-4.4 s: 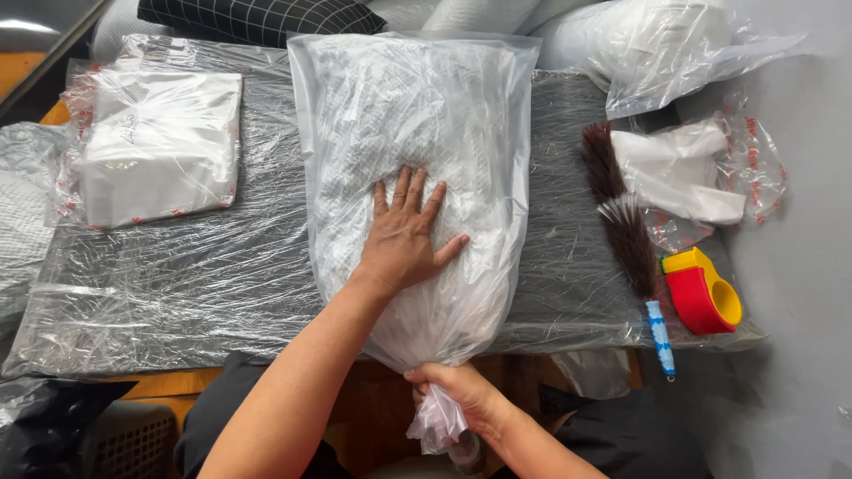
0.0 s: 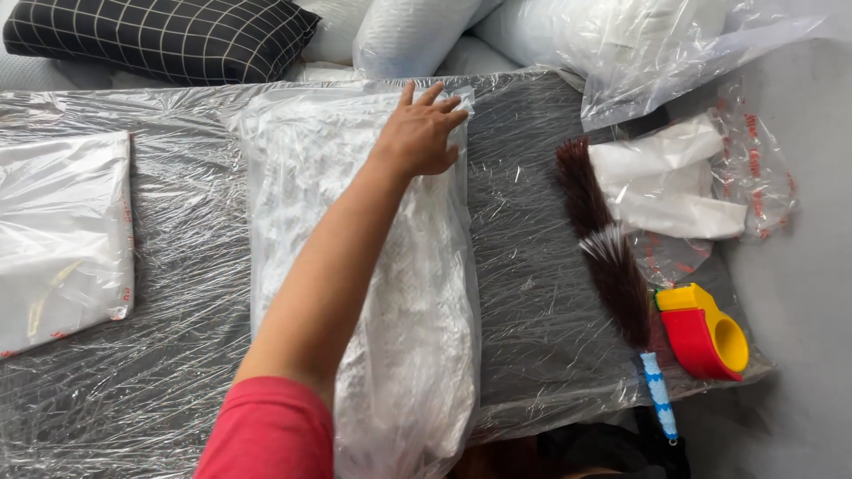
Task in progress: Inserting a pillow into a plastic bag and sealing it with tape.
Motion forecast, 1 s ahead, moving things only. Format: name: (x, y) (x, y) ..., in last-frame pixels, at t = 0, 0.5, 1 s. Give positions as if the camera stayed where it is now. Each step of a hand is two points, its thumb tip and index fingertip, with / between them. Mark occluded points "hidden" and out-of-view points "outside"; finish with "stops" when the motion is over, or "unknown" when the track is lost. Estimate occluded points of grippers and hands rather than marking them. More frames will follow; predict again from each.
white pillow in a translucent plastic bag: (366, 273) (345, 261) (339, 276)
left hand: (457, 146)/(465, 112) (431, 132)/(417, 138) (480, 316)/(423, 300)

